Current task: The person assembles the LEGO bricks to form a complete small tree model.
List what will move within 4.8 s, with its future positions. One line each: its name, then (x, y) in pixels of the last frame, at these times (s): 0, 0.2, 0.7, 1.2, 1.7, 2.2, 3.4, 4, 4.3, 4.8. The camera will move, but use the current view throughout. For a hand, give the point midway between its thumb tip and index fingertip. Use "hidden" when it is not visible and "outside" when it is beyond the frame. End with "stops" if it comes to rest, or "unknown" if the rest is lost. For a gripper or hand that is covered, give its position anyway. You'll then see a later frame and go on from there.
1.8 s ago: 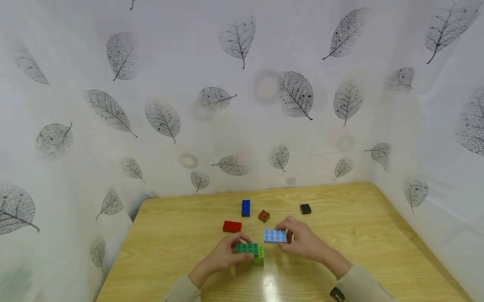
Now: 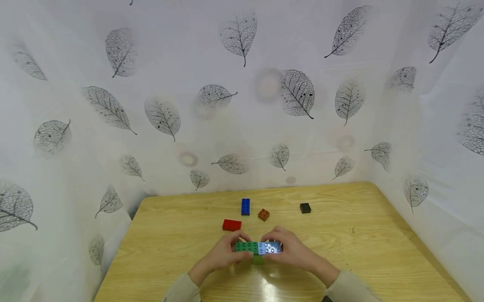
left hand: (251, 249) (251, 249) (251, 250) (250, 250) (251, 250) (251, 250) (225, 223) (226, 225) stops

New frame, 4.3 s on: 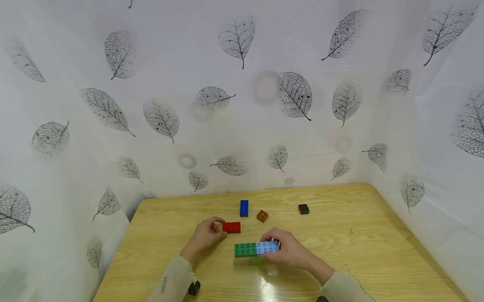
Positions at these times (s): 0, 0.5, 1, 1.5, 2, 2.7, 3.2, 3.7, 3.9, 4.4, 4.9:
red LEGO brick: (231, 227) (233, 227) (234, 228) (241, 230) (248, 237) (251, 245) stops
left hand: (225, 229) (227, 229) (227, 230) (233, 234) (241, 240) (244, 247) (244, 247) (244, 249) stops

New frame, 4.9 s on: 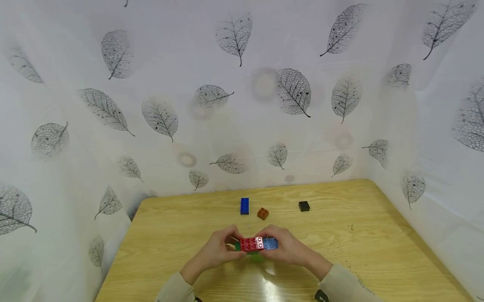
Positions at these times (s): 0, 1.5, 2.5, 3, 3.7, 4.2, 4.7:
right hand: (257, 247) (255, 246) (266, 242) (293, 214) (307, 205) stops

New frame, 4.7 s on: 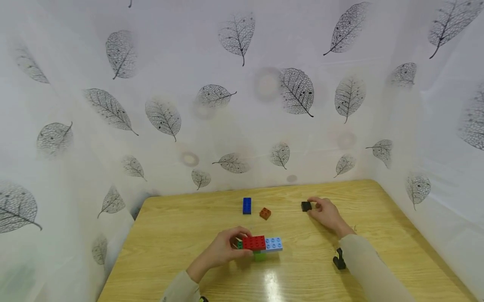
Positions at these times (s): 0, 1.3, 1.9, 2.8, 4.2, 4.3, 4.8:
black square LEGO brick: (306, 206) (280, 223) (274, 234) (271, 241) stops
right hand: (307, 207) (282, 225) (275, 236) (272, 244) (269, 244) stops

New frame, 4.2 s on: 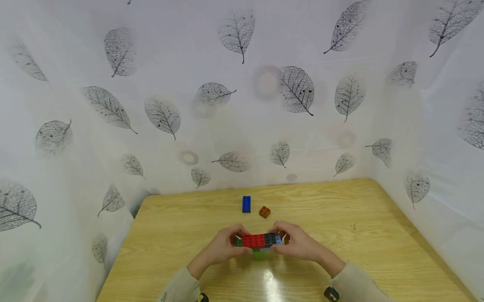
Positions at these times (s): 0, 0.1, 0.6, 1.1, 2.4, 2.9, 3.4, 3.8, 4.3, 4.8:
dark blue LEGO brick: (247, 204) (247, 204) (247, 204) (247, 204) (247, 204) (247, 203) (247, 203) (245, 206) (246, 208) (251, 218)
left hand: (252, 245) (252, 245) (252, 245) (248, 229) (247, 210) (247, 211) (245, 209) (242, 211) (242, 213) (247, 223)

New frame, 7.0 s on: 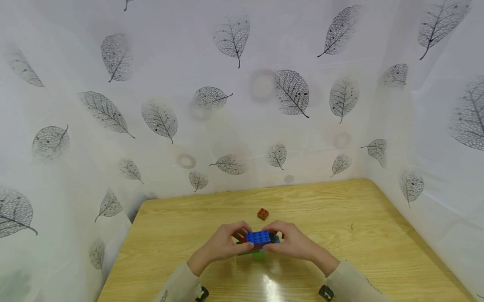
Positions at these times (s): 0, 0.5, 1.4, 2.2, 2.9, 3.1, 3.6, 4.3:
right hand: (261, 241) (261, 240) (261, 240) (266, 220) (267, 213) stops

